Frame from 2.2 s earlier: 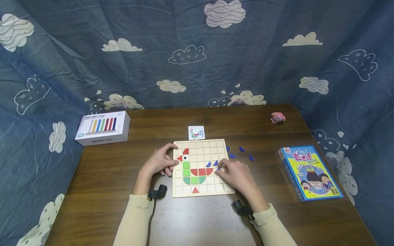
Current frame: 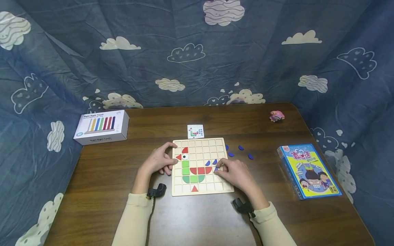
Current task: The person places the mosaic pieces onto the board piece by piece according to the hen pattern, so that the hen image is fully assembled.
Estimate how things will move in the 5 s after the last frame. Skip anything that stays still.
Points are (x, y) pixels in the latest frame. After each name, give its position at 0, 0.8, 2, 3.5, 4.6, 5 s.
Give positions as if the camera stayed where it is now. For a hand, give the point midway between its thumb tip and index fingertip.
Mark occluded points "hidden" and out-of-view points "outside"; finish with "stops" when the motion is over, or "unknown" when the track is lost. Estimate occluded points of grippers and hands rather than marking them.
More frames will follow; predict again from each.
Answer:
blue semicircle mosaic piece: (231, 154) hidden (231, 155) (218, 176) stops
right hand: (221, 169) (227, 161) (235, 155) (223, 176) (233, 160) (232, 147)

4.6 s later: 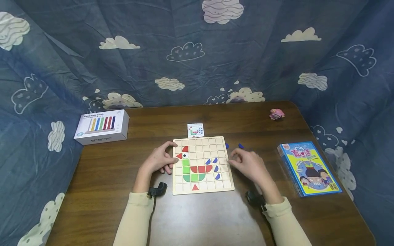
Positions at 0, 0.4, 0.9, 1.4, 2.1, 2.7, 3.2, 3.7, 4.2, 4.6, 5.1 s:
blue semicircle mosaic piece: (227, 146) (227, 145) (229, 148) (227, 152) (221, 152) (220, 152) (220, 152) (222, 159) stops
right hand: (233, 159) (232, 145) (236, 149) (234, 153) (228, 153) (226, 152) (227, 152) (229, 159) stops

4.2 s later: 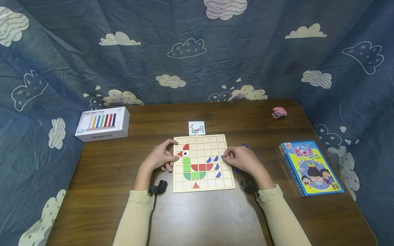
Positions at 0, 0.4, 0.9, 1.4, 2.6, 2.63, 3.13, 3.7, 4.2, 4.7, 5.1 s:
blue semicircle mosaic piece: (223, 157) (223, 157) (223, 157) (223, 157) (223, 157) (223, 157) (223, 157) (223, 157) (223, 157) (218, 154) (214, 151)
right hand: (230, 158) (230, 158) (230, 158) (230, 158) (230, 158) (230, 158) (230, 158) (223, 164) (230, 158) (224, 154) (221, 151)

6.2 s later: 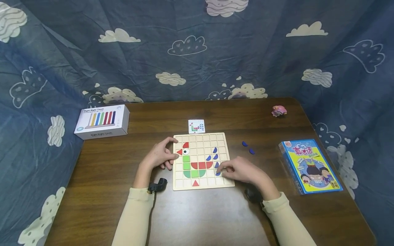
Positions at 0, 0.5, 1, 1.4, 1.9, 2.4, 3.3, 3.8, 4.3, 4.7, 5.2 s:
blue semicircle mosaic piece: (218, 173) (219, 172) (224, 151) stops
blue semicircle mosaic piece: (237, 169) (237, 169) (237, 169) (237, 169) (237, 169) (236, 168) (223, 156) stops
blue semicircle mosaic piece: (244, 143) (244, 143) (244, 143) (244, 143) (244, 143) (244, 143) (244, 143) (244, 143) (242, 144) (238, 145) (225, 164)
right hand: (226, 173) (224, 173) (229, 153) (227, 148) (228, 149) (241, 164) (229, 157) (234, 151) (249, 143) (244, 148) (231, 165)

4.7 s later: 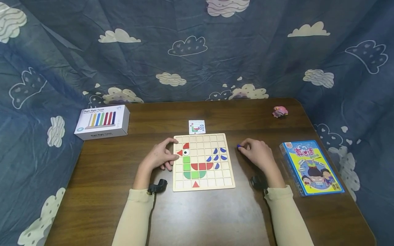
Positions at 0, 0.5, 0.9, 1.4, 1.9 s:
blue semicircle mosaic piece: (239, 146) (225, 165) stops
right hand: (245, 148) (231, 166) (231, 165) (257, 149) unknown

